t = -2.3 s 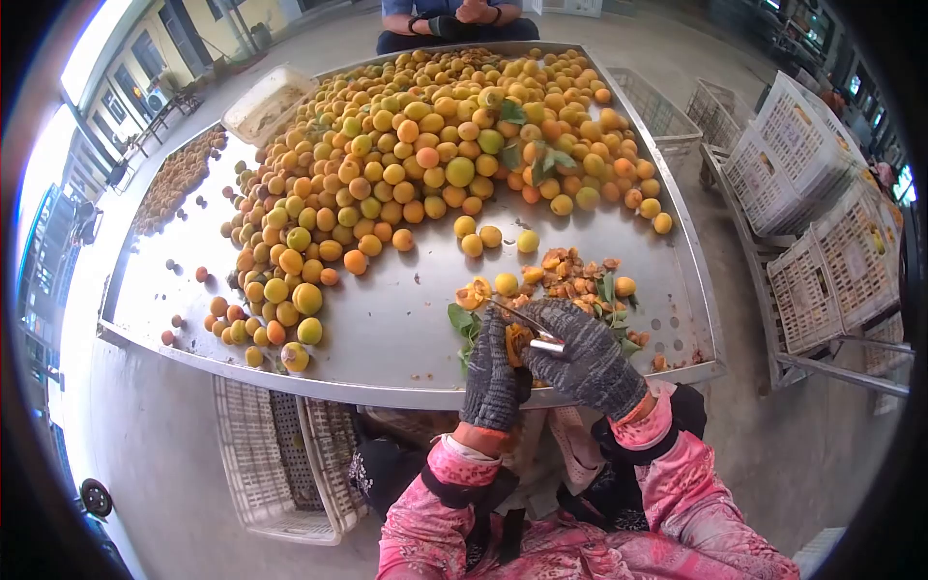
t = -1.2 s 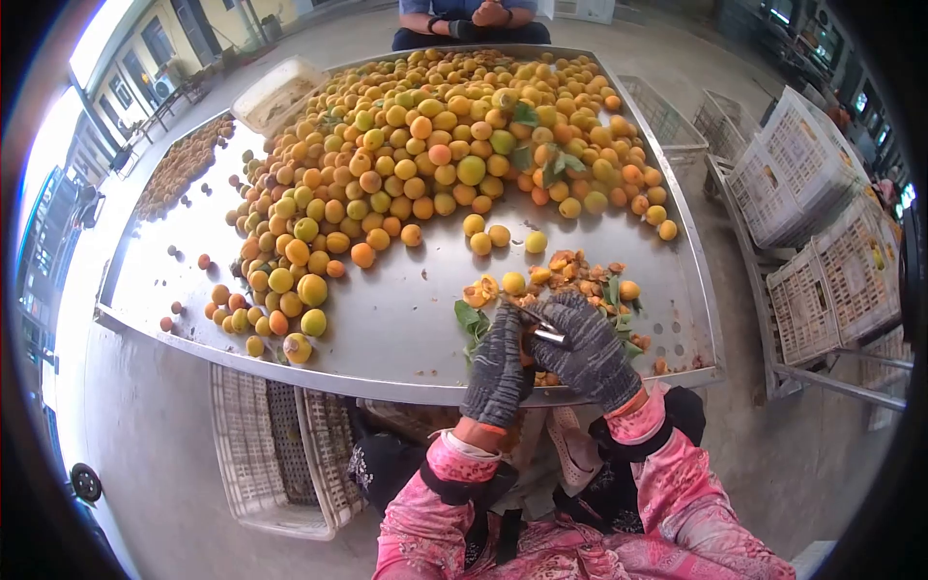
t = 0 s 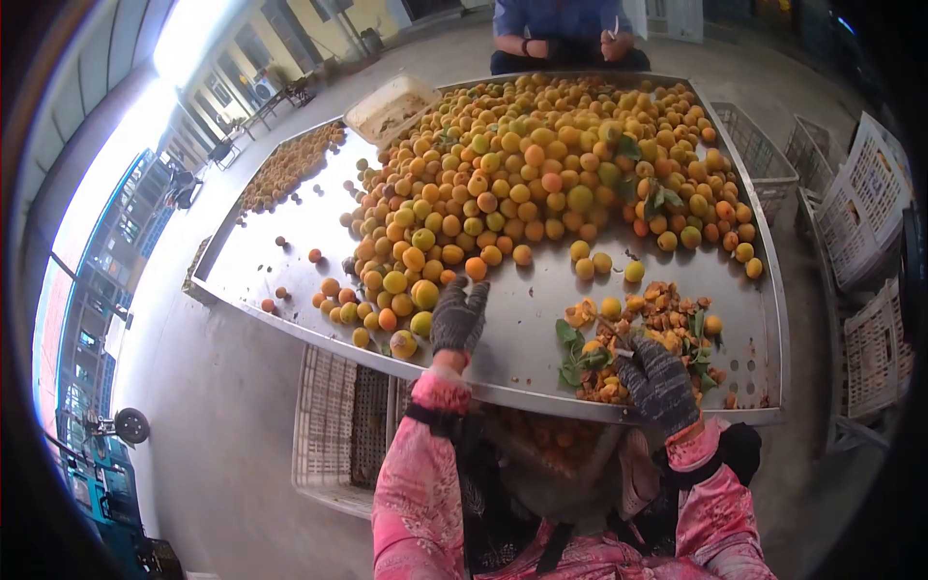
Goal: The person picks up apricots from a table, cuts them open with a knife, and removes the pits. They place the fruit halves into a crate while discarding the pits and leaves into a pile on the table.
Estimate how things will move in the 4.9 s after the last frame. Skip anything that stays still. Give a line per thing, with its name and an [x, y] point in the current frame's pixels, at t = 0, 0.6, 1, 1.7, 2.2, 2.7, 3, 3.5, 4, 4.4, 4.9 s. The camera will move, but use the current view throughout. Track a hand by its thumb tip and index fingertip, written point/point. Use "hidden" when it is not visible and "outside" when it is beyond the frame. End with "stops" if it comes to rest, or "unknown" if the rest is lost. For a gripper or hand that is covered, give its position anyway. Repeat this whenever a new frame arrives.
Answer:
curved knife with red handle: [621, 349] [631, 335] [629, 338] [622, 355] [619, 346] [622, 348] [631, 349] [628, 353] [659, 344] [643, 344] [638, 366]
deep orange apricot: [476, 268] [525, 265] [600, 310] [596, 337] [603, 331] [603, 328] [605, 325] [603, 336] [629, 352] [628, 363] [564, 344]
left hand: [485, 287]/[468, 287] [533, 270]/[521, 256] [592, 321]/[590, 289] [600, 353]/[594, 322] [601, 338]/[604, 315] [593, 330]/[606, 313] [601, 328]/[607, 306] [615, 341]/[615, 329] [622, 342]/[637, 357] [616, 355]/[626, 349] [545, 329]/[568, 331]
right hand: [624, 363]/[632, 342] [629, 361]/[633, 332] [628, 373]/[623, 353] [619, 388]/[616, 366] [614, 379]/[613, 355] [617, 375]/[614, 351] [622, 377]/[618, 353] [627, 400]/[617, 367] [633, 380]/[642, 339] [608, 389]/[634, 337] [587, 406]/[609, 371]

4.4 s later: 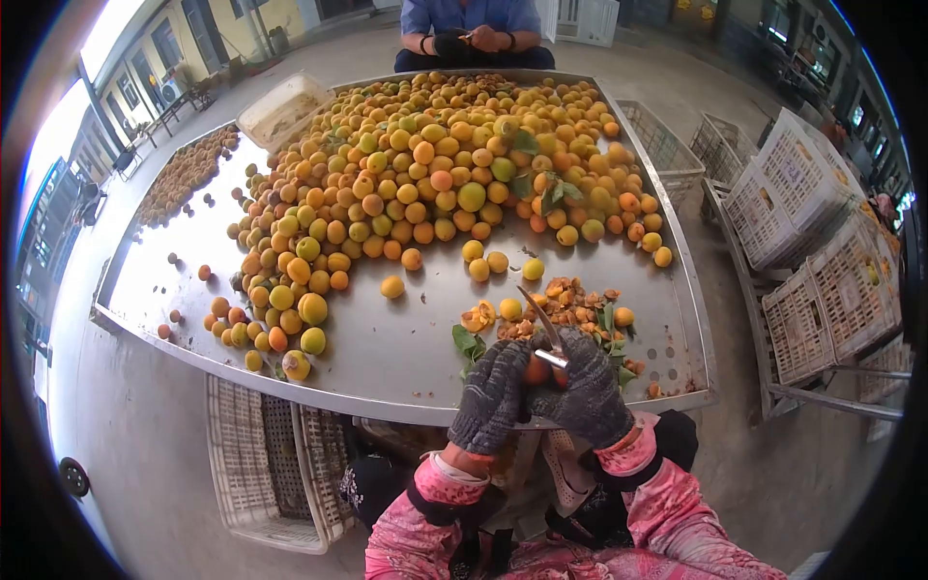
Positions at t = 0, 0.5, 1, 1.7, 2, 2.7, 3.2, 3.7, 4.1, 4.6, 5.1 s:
curved knife with red handle: [552, 348] [549, 371] [520, 371] [668, 314] [655, 314] [537, 379] [535, 340] [542, 349] [532, 353] [535, 348] [553, 366]
deep orange apricot: [538, 370] [464, 353] [427, 347] [543, 378] [549, 384] hidden hidden hidden hidden hidden hidden
yellow-orange apricot: [392, 287] [392, 287] [392, 287] [392, 287] [392, 287] [392, 287] [392, 287] [392, 287] [396, 283] [501, 315] [519, 344]
left hand: [523, 361]/[533, 353] [441, 340]/[466, 339] [398, 331]/[431, 331] [531, 358]/[551, 359] [535, 364]/[546, 382] [500, 343]/[532, 344] [489, 442]/[488, 434] [429, 349]/[419, 338] [409, 288]/[385, 268] [504, 331]/[487, 289] [525, 361]/[517, 324]
right hand: [519, 399]/[541, 341] [499, 419]/[517, 378] [497, 388]/[499, 365] [634, 303]/[638, 284] [613, 315]/[620, 294] [529, 384]/[526, 353] [532, 361]/[539, 332] [543, 375]/[551, 345] [539, 383]/[541, 360] [531, 387]/[535, 351] [549, 403]/[557, 370]

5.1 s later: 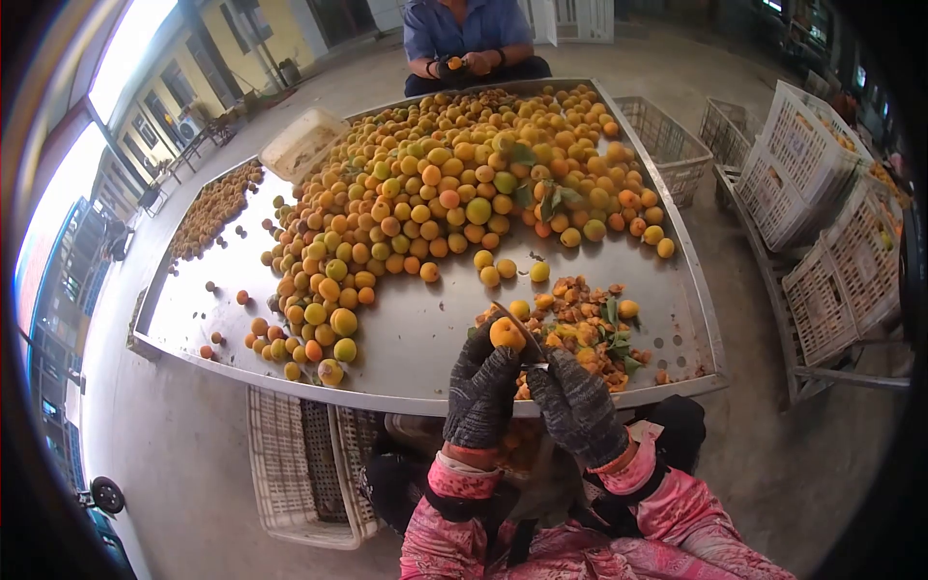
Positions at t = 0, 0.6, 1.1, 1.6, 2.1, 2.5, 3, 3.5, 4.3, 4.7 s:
curved knife with red handle: [536, 352] [540, 368] [546, 372] [544, 367] [540, 369] [535, 366] [545, 370] [533, 368] [534, 401] [489, 411]
yellow-orange apricot: [506, 335] [517, 359] [524, 366] [528, 363] [521, 362] [517, 362] [518, 364] [514, 366] [477, 411] [414, 408]
left hand: [508, 348]/[507, 319] [521, 375]/[514, 343] [518, 376]/[524, 353] [520, 371]/[533, 353] [516, 370]/[525, 352] [520, 370]/[518, 352] [516, 378]/[515, 353] [524, 367]/[526, 357] [454, 397]/[476, 392] [385, 399]/[416, 387]
right hand: [536, 386]/[540, 356] [549, 406]/[538, 387] [549, 408]/[545, 379] [550, 417]/[539, 386] [541, 401]/[537, 375] [537, 404]/[532, 374] [554, 397]/[536, 387] [542, 408]/[529, 390] [504, 432]/[518, 399] [475, 436]/[481, 403]

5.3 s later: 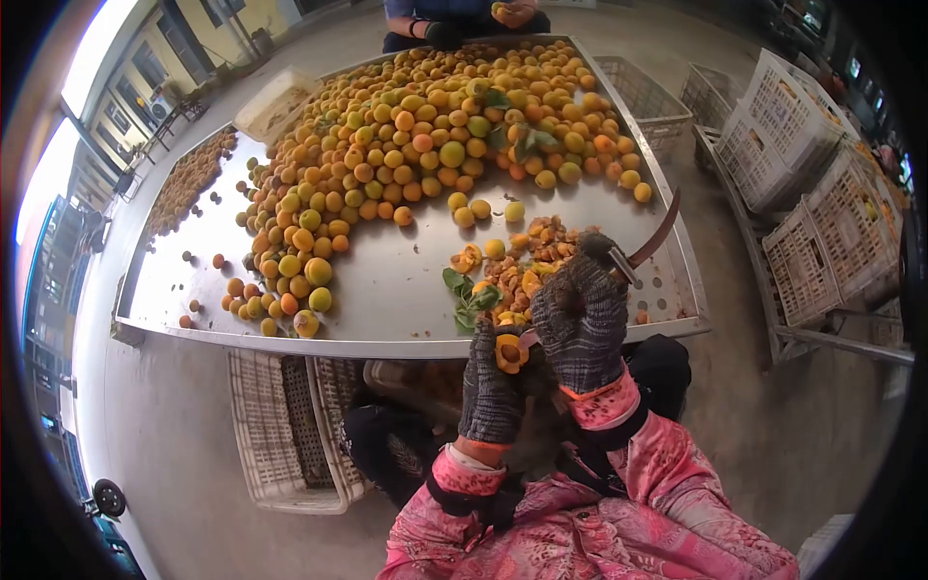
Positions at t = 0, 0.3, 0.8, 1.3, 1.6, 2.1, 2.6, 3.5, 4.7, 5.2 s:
curved knife with red handle: [628, 264] [637, 283] [604, 287] [569, 294] [521, 357] [503, 380] [521, 278] [527, 290] [523, 267] [526, 266]
small orange apricot: [403, 216] [403, 216] [403, 216] [403, 216] [403, 216] [403, 216] [403, 216] [412, 214] [501, 257] [509, 258]
left hand: [477, 332]/[513, 329] [491, 341]/[516, 339] [536, 352]/[530, 352] [482, 318]/[514, 327] [510, 335]/[512, 331] [491, 338]/[504, 337] [456, 392]/[451, 383] [419, 218]/[408, 205] [508, 272]/[497, 242] [519, 266]/[517, 253]
right hand: [580, 266]/[581, 244] [581, 284]/[591, 257] [553, 303]/[552, 279] [547, 302]/[542, 275] [516, 374]/[510, 337] [518, 380]/[500, 355] [518, 297]/[525, 256] [535, 318]/[542, 291] [528, 313]/[516, 282] [531, 304]/[529, 269]

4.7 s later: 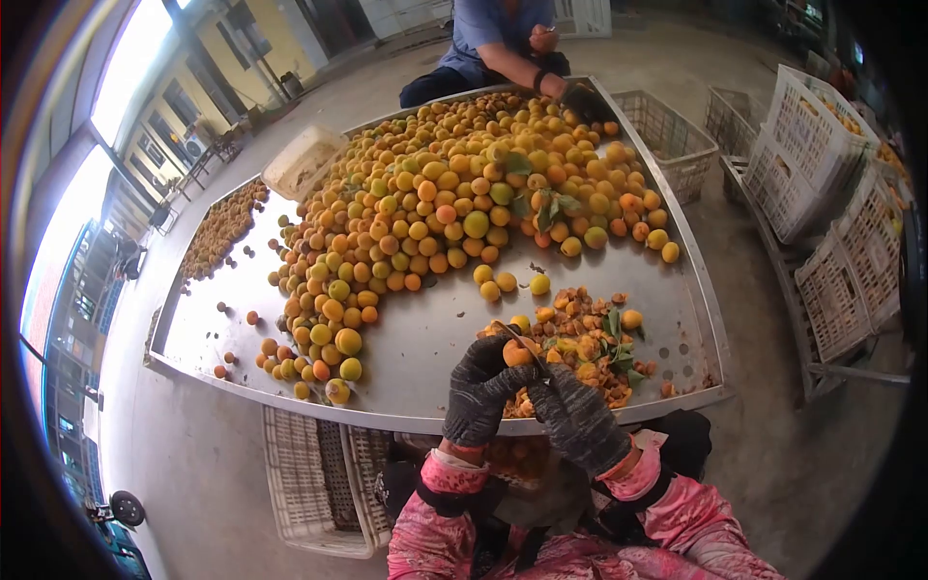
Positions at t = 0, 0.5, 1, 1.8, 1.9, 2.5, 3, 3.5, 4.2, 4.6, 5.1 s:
curved knife with red handle: [539, 362] [541, 363] [540, 367] [587, 367] [567, 383] [545, 396] [546, 408] [548, 396] [529, 389] [587, 388] [588, 419]
small orange apricot: [518, 352] [525, 355] [522, 359] [509, 391] [525, 401] [530, 410] [535, 419] [481, 424] [395, 438] [489, 457] [511, 468]
left hand: [523, 370]/[514, 337] [532, 367]/[534, 349] [526, 372]/[529, 355] [506, 390]/[524, 384] [510, 395]/[528, 391] [540, 423]/[553, 417] [544, 421]/[537, 399] [457, 413]/[481, 404] [386, 437]/[396, 418] [465, 441]/[499, 428] [484, 447]/[512, 446]
right hand: [543, 406]/[531, 378] [544, 400]/[544, 366] [547, 404]/[541, 379] [564, 412]/[565, 377] [548, 419]/[547, 378] [547, 449]/[541, 394] [529, 441]/[539, 398] [512, 436]/[516, 416] [508, 406]/[509, 389] [562, 386]/[553, 366] [535, 427]/[538, 397]

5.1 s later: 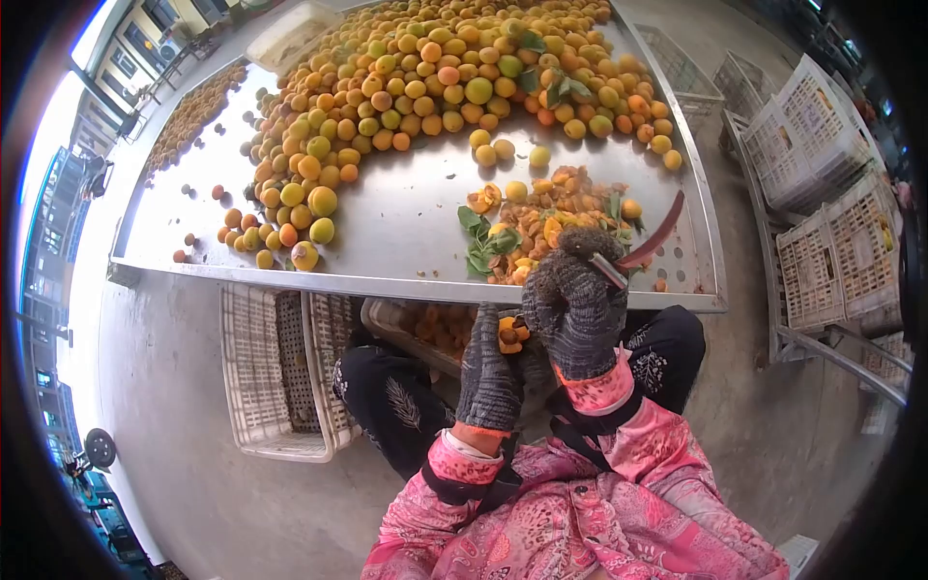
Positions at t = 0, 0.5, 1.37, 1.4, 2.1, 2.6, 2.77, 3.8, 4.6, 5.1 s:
curved knife with red handle: [619, 267] [554, 272] [493, 346] [480, 351] [513, 330] [509, 342] [514, 348] [581, 222] [606, 204] [615, 187]
small orange apricot: [512, 335] hidden hidden hidden [486, 344] hidden hidden hidden hidden hidden
yellow apricot: [486, 155] [486, 155] [486, 155] [486, 155] [486, 155] [486, 155] [486, 155] [486, 155] [487, 154] [526, 148]
left hand: [479, 310]/[508, 314] [513, 323]/[527, 335] [459, 319]/[488, 328] [456, 319]/[489, 331] [463, 326]/[493, 334] [494, 325]/[518, 358] [490, 321]/[513, 355] [455, 338]/[446, 339] [492, 156]/[464, 156] [537, 151]/[529, 134]
right hand: [560, 269]/[562, 237] [511, 284]/[511, 262] [493, 349]/[478, 320] [485, 367]/[467, 337] [502, 355]/[490, 321] [507, 382]/[498, 332] [510, 371]/[504, 332] [570, 235]/[572, 214] [608, 228]/[615, 196] [619, 214]/[622, 186]

